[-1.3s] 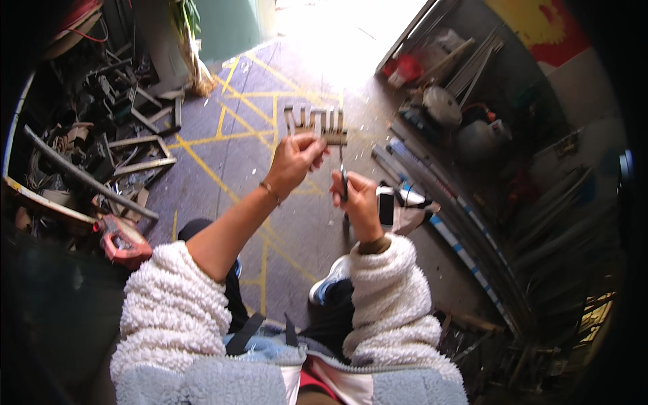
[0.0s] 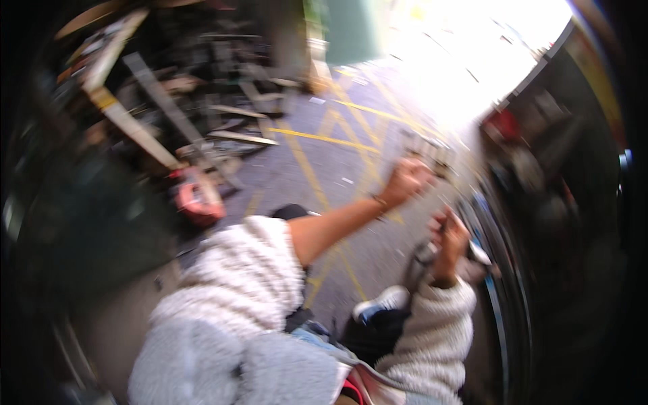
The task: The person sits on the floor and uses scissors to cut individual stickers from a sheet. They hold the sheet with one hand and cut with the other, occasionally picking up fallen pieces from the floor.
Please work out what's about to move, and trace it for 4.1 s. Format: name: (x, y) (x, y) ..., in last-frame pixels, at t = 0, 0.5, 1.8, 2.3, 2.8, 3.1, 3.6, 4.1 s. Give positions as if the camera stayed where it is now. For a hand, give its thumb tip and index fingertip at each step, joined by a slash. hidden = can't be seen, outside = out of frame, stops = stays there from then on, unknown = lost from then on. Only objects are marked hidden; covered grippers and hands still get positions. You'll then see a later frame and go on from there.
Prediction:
black-handled scissors: (443, 221) (445, 208) (375, 314) (408, 288) (387, 291) (458, 298) (484, 220) (442, 228)
sticker sheet: (427, 154) (376, 167) hidden hidden hidden hidden hidden hidden
left hand: (429, 173)/(430, 182) (377, 187)/(375, 194) (372, 298)/(381, 311) (352, 311)/(367, 320) (349, 342)/(364, 332) (369, 302)/(368, 309) (451, 199)/(451, 198) (416, 174)/(410, 191)
right hand: (448, 211)/(439, 209) (440, 208)/(434, 211) (371, 312)/(370, 308) (397, 286)/(395, 283) (379, 292)/(376, 291) (447, 298)/(445, 292) (476, 226)/(469, 224) (436, 237)/(434, 240)

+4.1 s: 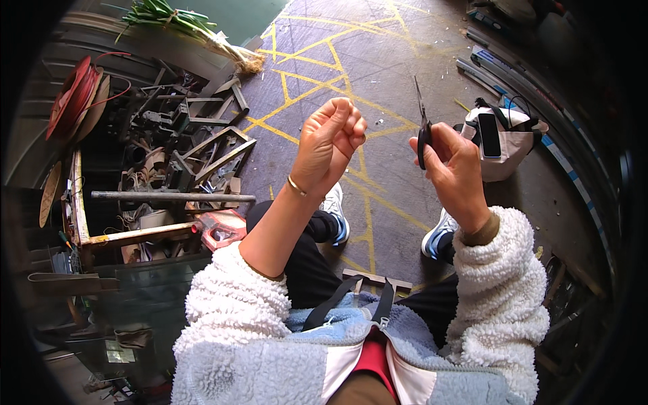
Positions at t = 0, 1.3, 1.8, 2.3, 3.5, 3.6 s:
black-handled scissors: (423, 128) (406, 141) (399, 145) (391, 153) (409, 136) (411, 134)
left hand: (335, 94)/(345, 116) (334, 101)/(343, 107) (347, 112)/(343, 97) (350, 114)/(342, 103) (347, 109)/(352, 105) (349, 109)/(354, 107)
right hand: (422, 144)/(422, 149) (402, 153)/(421, 165) (401, 161)/(414, 167) (389, 170)/(411, 173) (404, 150)/(422, 164) (407, 148)/(419, 160)

